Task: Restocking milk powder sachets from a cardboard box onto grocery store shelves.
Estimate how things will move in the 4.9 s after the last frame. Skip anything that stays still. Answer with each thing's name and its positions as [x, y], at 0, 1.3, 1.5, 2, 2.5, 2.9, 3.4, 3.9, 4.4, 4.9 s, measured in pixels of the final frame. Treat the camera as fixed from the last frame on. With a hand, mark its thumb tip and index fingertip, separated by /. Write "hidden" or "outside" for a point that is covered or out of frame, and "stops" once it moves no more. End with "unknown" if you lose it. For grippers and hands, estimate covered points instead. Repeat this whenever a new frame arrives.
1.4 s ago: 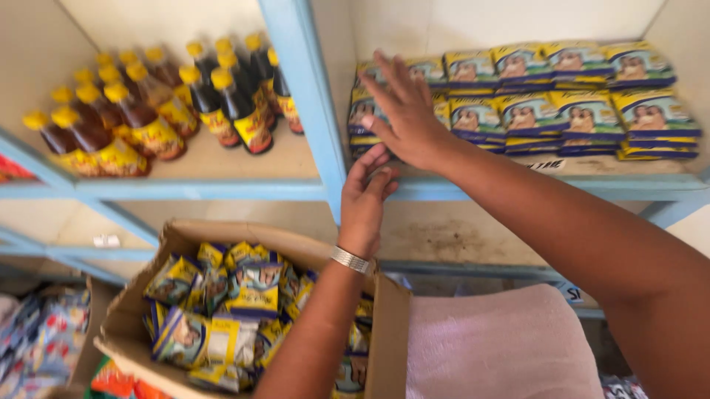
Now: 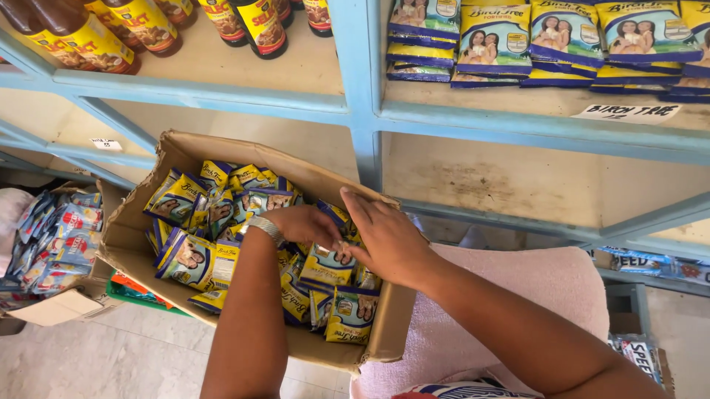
yellow and blue twin milk powder sachet: [327, 266] [329, 239] [348, 227] [357, 218] [424, 225] [445, 228] [422, 235] [418, 224] [439, 234] [436, 238]
left hand: [331, 250]/[334, 246] [324, 186]/[341, 199] [325, 215]/[347, 208] [349, 228]/[362, 218] [395, 233]/[413, 226] [403, 252]/[431, 228] [383, 199]/[416, 206] [403, 227]/[419, 199] [420, 243]/[443, 206] [415, 220]/[431, 211]
right hand: [348, 251]/[348, 189] [364, 223]/[359, 207] [374, 210]/[370, 202] [422, 188]/[410, 190] [506, 195]/[488, 190] [534, 202]/[516, 193] [450, 268]/[440, 251] [437, 275]/[434, 254] [470, 232]/[467, 213] [465, 235]/[464, 217]

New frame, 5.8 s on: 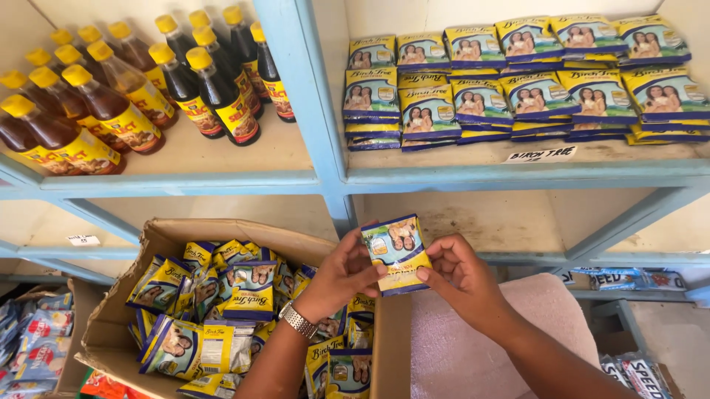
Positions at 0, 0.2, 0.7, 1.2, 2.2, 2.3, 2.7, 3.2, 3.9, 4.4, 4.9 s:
yellow and blue twin milk powder sachet: [397, 255] [405, 241] [441, 125] [437, 101] [430, 91] [429, 92] [424, 107] stops
yellow and blue twin milk powder sachet: [349, 375] [349, 375] [349, 375] [349, 375] [349, 375] [349, 375] [349, 375] [349, 375] [330, 315] [322, 278] [325, 268]
left hand: [385, 271]/[378, 221] [395, 271]/[375, 204] [422, 160]/[406, 132] [422, 150]/[410, 120] [438, 162]/[416, 118] [435, 162]/[414, 119] [372, 189]/[380, 169] [345, 350]/[335, 346] [332, 315]/[330, 314] [316, 272]/[328, 277] [320, 295]/[335, 270]
right hand: [423, 274]/[430, 257] [432, 265]/[434, 240] [473, 156]/[474, 125] [466, 112]/[460, 101] [447, 103]/[434, 87] [445, 103]/[434, 88] [420, 177]/[391, 164] [345, 302]/[330, 299] [343, 297]/[335, 284] [339, 339]/[322, 273] [344, 296]/[339, 272]

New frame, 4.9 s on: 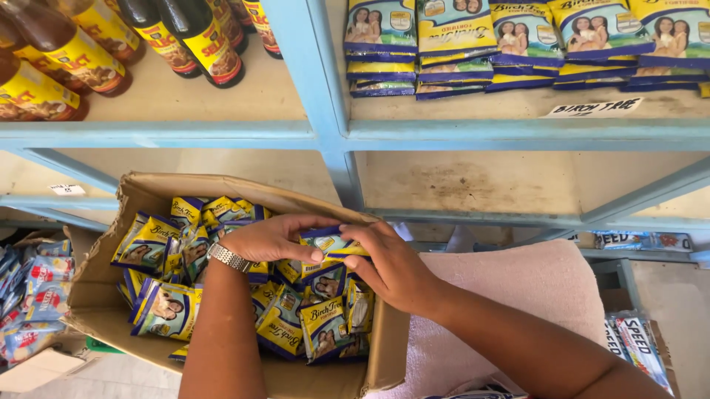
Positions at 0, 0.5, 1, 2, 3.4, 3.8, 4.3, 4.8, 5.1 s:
yellow and blue twin milk powder sachet: [331, 247] [367, 250] [400, 241] [463, 250] [458, 261] [460, 261] [467, 253] [470, 241] [477, 242]
left hand: [322, 258]/[338, 228] [354, 256]/[365, 259] [374, 257]/[384, 258] [446, 259]/[461, 242] [447, 250]/[465, 243] [453, 261]/[469, 246] [452, 278]/[465, 241] [453, 266]/[460, 227] [454, 257]/[464, 229]
right hand: [349, 262]/[345, 234] [423, 208]/[412, 211] [453, 198]/[446, 205] [504, 208]/[508, 197] [477, 243]/[475, 221] [477, 238]/[473, 228] [485, 226]/[476, 220] [482, 256]/[478, 223] [487, 263]/[482, 220]

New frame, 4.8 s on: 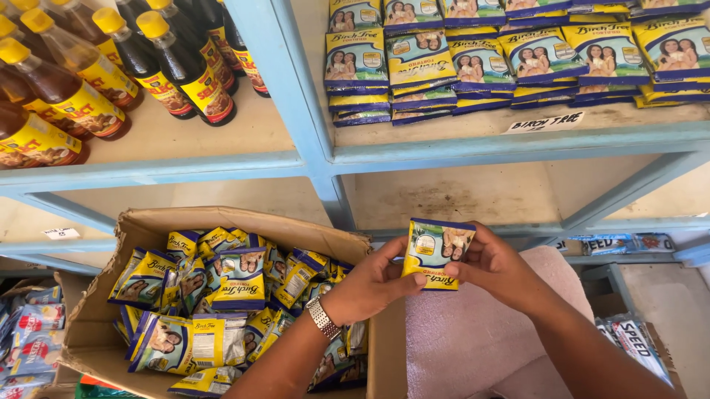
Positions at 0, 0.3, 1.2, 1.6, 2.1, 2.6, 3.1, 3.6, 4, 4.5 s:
yellow and blue twin milk powder sachet: [437, 255] [443, 256] [533, 142] [465, 69] [419, 46] [440, 46] [434, 46] [419, 57] stops
left hand: [422, 279]/[428, 243] [423, 271]/[432, 245] [516, 172]/[493, 133] [446, 88]/[424, 58] [408, 40]/[400, 23] [437, 26]/outside [431, 41]/[426, 14] [421, 118]/[422, 81] [320, 259]/[324, 258] [351, 317]/[346, 300]
right hand: [451, 268]/[446, 238] [456, 274]/[449, 235] [579, 177]/[574, 140] [512, 80]/[506, 45] [443, 43]/[443, 20] [452, 38]/[445, 20] [447, 44]/[439, 16] [451, 96]/[439, 61] [364, 280]/[352, 274] [336, 289]/[337, 284]

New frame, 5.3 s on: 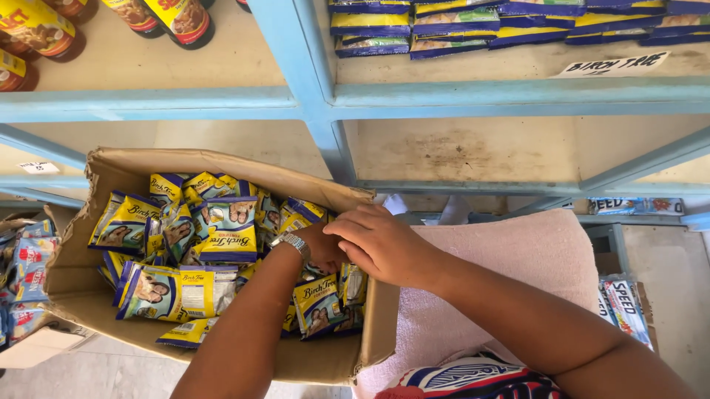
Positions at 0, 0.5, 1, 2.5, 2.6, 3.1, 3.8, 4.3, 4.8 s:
yellow and blue twin milk powder sachet: [353, 285] [336, 267] [327, 249] [388, 226] [385, 227] [371, 225] [382, 222] [391, 224] [387, 236]
left hand: [345, 265]/[339, 264] [329, 249]/[322, 249] [314, 243]/[326, 230] [376, 248]/[379, 238] [376, 248]/[382, 236] [382, 225]/[376, 203] [373, 203]/[381, 178] [377, 217]/[394, 191] [361, 200]/[390, 211]
right hand: [344, 249]/[329, 232] [336, 252]/[323, 205] [343, 240]/[346, 225] [431, 178]/[445, 181] [427, 178]/[435, 175] [406, 229]/[400, 198] [416, 253]/[399, 223] [412, 251]/[402, 235] [420, 261]/[414, 249]

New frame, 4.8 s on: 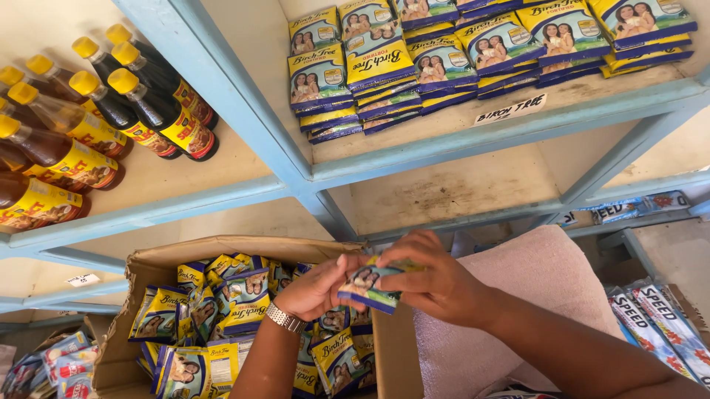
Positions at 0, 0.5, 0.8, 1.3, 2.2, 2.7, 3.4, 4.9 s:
yellow and blue twin milk powder sachet: [375, 284] [383, 330] [363, 295] [373, 262] [378, 259] [389, 260] [407, 269] [465, 231]
left hand: [342, 256]/[374, 261] [369, 287]/[373, 305] [342, 265]/[359, 240] [332, 248]/[368, 252] [363, 260]/[367, 244] [376, 292]/[387, 245] [381, 278]/[389, 249] [456, 227]/[470, 210]
right hand: [395, 298]/[382, 288] [388, 378]/[375, 379] [390, 363]/[368, 370] [393, 283]/[391, 262] [386, 279]/[389, 253] [415, 268]/[402, 240] [426, 310]/[408, 251] [475, 236]/[480, 215]

